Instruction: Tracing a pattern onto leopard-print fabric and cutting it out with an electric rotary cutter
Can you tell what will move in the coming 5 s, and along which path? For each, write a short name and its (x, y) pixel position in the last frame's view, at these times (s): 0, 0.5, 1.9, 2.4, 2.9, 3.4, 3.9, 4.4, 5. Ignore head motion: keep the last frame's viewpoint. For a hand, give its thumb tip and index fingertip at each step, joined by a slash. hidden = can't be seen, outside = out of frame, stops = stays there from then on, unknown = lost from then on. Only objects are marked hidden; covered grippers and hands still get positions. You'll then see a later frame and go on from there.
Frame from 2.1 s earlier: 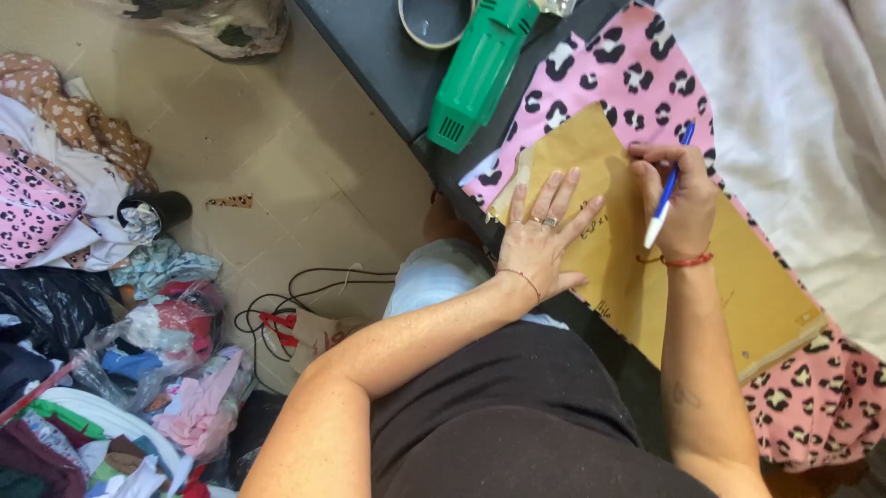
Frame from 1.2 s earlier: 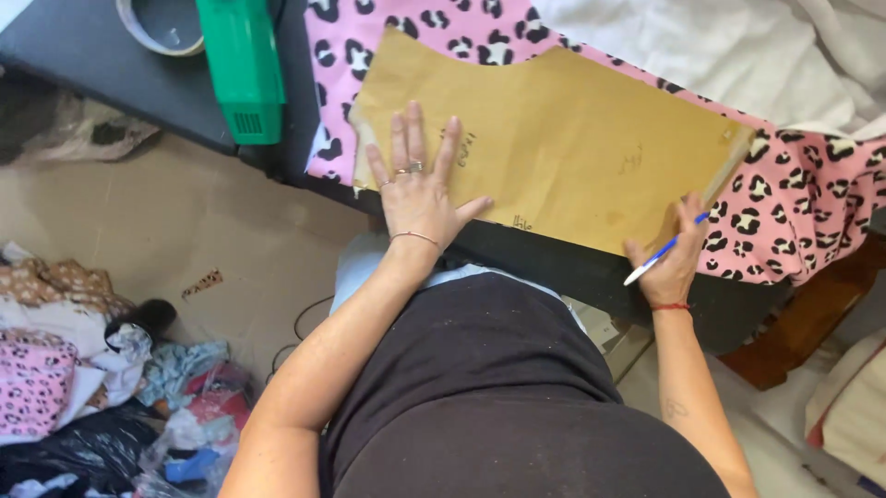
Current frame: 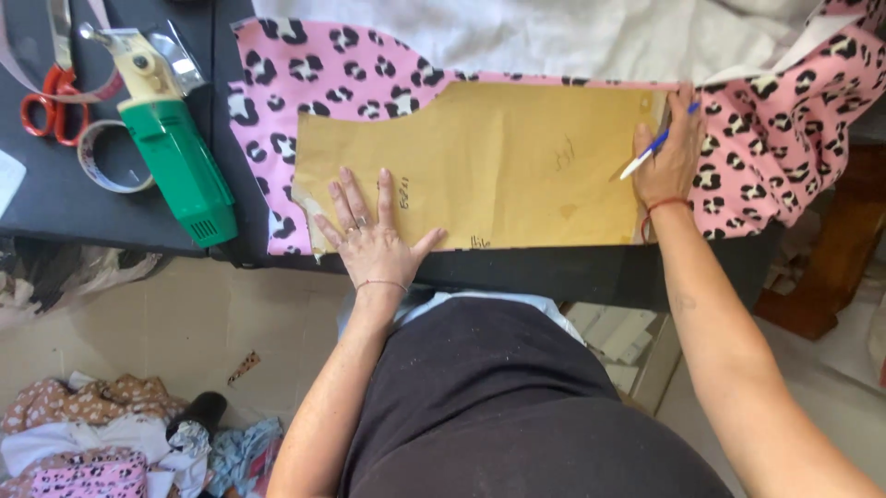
blue and white pen: (658, 141) (678, 247) (311, 149) (326, 84) (413, 111) (515, 71) (697, 98) (662, 134) (614, 185)
pink measuring tape: (62, 80) (62, 80) (62, 80) (62, 80) (62, 80) (62, 80) (62, 80) (62, 80) outside
left hand: (443, 231)/(382, 171) (444, 237)/(387, 174) (442, 230)/(399, 195) (442, 236)/(383, 172) (437, 234)/(385, 169) (437, 234)/(385, 167) (439, 233)/(384, 165) (445, 239)/(391, 165) outside
right hand: (642, 124)/(671, 93) (685, 227)/(710, 206) (288, 184)/(291, 185) (291, 111)/(293, 108) (374, 114)/(373, 108) (477, 72)/(476, 70) (657, 90)/(659, 86) (658, 108)/(651, 100) (616, 147)/(612, 181)

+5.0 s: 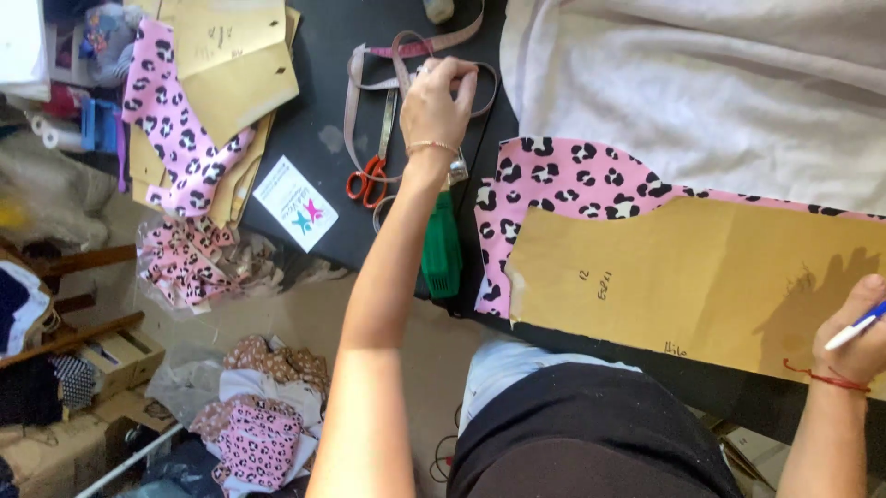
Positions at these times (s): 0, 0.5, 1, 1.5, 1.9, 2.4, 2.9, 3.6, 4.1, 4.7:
blue and white pen: (864, 322) outside outside outside outside outside outside outside outside outside
tan paper pattern piece: (706, 284) (706, 284) (706, 284) (706, 284) (706, 284) (706, 284) (706, 284) (726, 286) (761, 291) (770, 295)
pink measuring tape: (401, 83) outside (685, 216) (698, 245) (684, 241) (666, 236) (655, 236) (611, 221) stops
left hand: (470, 74)/(474, 73) outside outside outside outside outside outside (863, 402)/outside (878, 404)/outside (876, 404)/outside
right hand: (876, 281)/(861, 317) outside outside outside outside outside outside outside outside outside

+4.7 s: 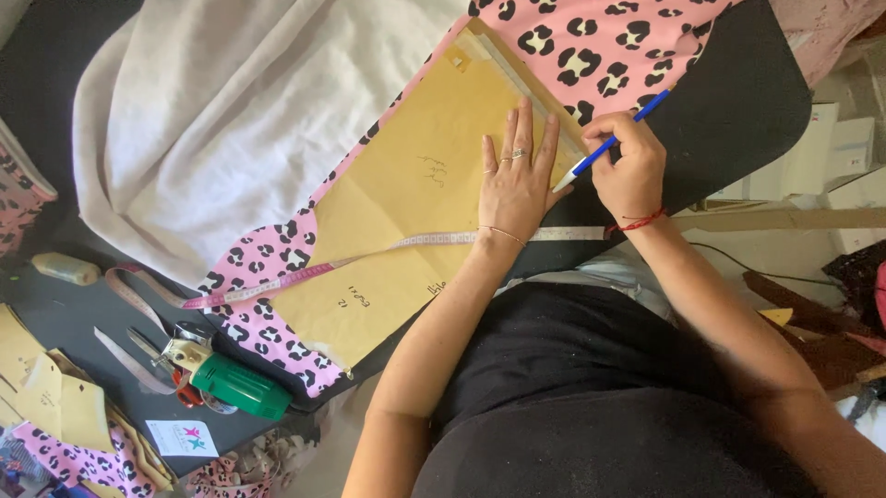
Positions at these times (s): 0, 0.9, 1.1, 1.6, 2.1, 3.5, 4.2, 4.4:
blue and white pen: (611, 141) (594, 89) (547, 57) (575, 106) (737, 151) hidden hidden hidden
tan paper pattern piece: (426, 202) (426, 208) (426, 208) (426, 208) (426, 208) (822, 444) (732, 441) (745, 435)
left hand: (569, 188)/(555, 116) (550, 149)/(503, 46) (554, 148)/(493, 37) (553, 148)/(493, 36) (533, 158)/(530, 126) (252, 421)/(223, 412) outside outside
right hand: (590, 128)/(588, 139) (570, 61)/(553, 48) (530, 37)/(528, 25) (555, 84)/(552, 87) (703, 126)/(735, 169) (753, 467)/(768, 471) (652, 458)/(633, 451) (635, 442)/(630, 443)

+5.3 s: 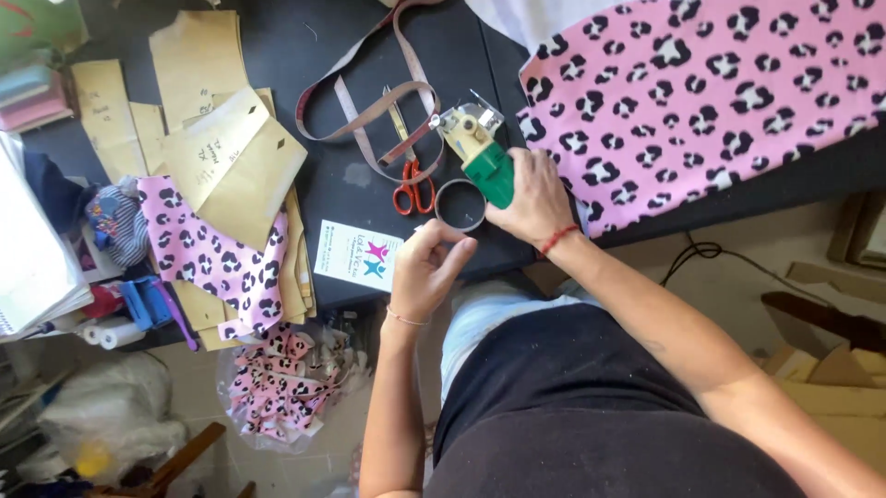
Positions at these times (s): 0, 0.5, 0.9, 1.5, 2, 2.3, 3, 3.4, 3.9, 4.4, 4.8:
green electric rotary cutter: (485, 163) (786, 120) outside outside outside outside outside outside outside (695, 302) (668, 287)
left hand: (477, 245)/(471, 243) (568, 162)/(561, 169) (840, 130)/(856, 108) outside outside outside outside outside (766, 197)/(782, 186) (584, 247)/(594, 237) (581, 244)/(585, 241)
right hand: (490, 205)/(510, 154) (767, 166)/(805, 104) outside outside outside outside outside outside outside (667, 317)/(694, 280) (630, 301)/(671, 276)

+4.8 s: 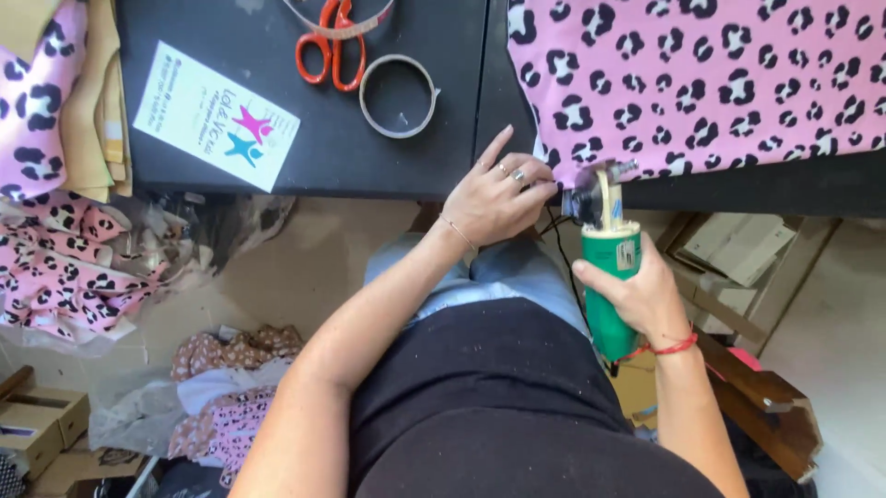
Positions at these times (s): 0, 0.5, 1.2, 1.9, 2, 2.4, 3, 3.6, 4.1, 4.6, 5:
green electric rotary cutter: (611, 263) (628, 208) (584, 221) (594, 138) (599, 116) (613, 212) outside outside outside outside outside
left hand: (546, 193)/(548, 190) (548, 188)/(548, 185) (534, 86)/(545, 81) (526, 106)/(544, 92) (524, 107)/(543, 92) (519, 95)/(531, 89) (811, 125)/(816, 127) (857, 85)/(870, 88) outside outside outside
right hand: (569, 269)/(610, 250) (584, 224)/(624, 190) (545, 221)/(587, 212) (549, 126)/(592, 127) (551, 108)/(594, 108) (581, 228)/(618, 194) outside outside outside outside outside

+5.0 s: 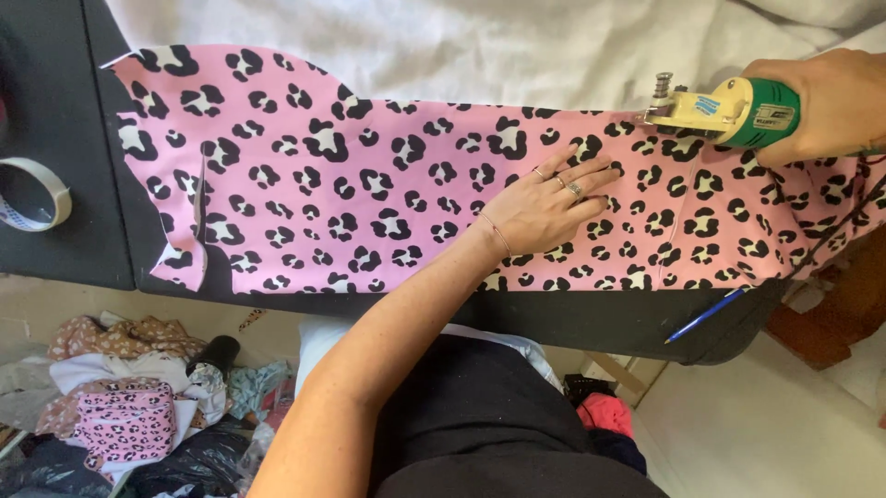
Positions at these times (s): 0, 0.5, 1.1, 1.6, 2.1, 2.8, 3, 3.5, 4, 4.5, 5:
green electric rotary cutter: (755, 113) (692, 107) (595, 101) (490, 88) (489, 36) (423, 99) (400, 114) (330, 141) (257, 144) (539, 275) (692, 281)
pink leopard-print fabric: (429, 196) (429, 196) (429, 196) (429, 196) (429, 196) (429, 196) (429, 196) (429, 196) (429, 196) (429, 196) (485, 191)
left hand: (596, 218)/(600, 203) (576, 216)/(600, 207) (311, 209)/(322, 200) (320, 207)/(336, 191) (321, 208)/(335, 195) (314, 211)/(328, 202) (313, 212)/(326, 204) (313, 213)/(330, 200) (280, 221)/(291, 232) (250, 147)/(266, 141) (412, 107)/(395, 105)
right hand: (756, 162)/(739, 93) (696, 159)/(682, 91) (601, 156)/(597, 78) (498, 144)/(491, 76) (528, 68)/(486, 23) (449, 139)/(404, 76) (421, 155)/(381, 88) (341, 193)/(337, 129) (274, 205)/(278, 138) (505, 303)/(531, 264) (661, 287)/(680, 276)

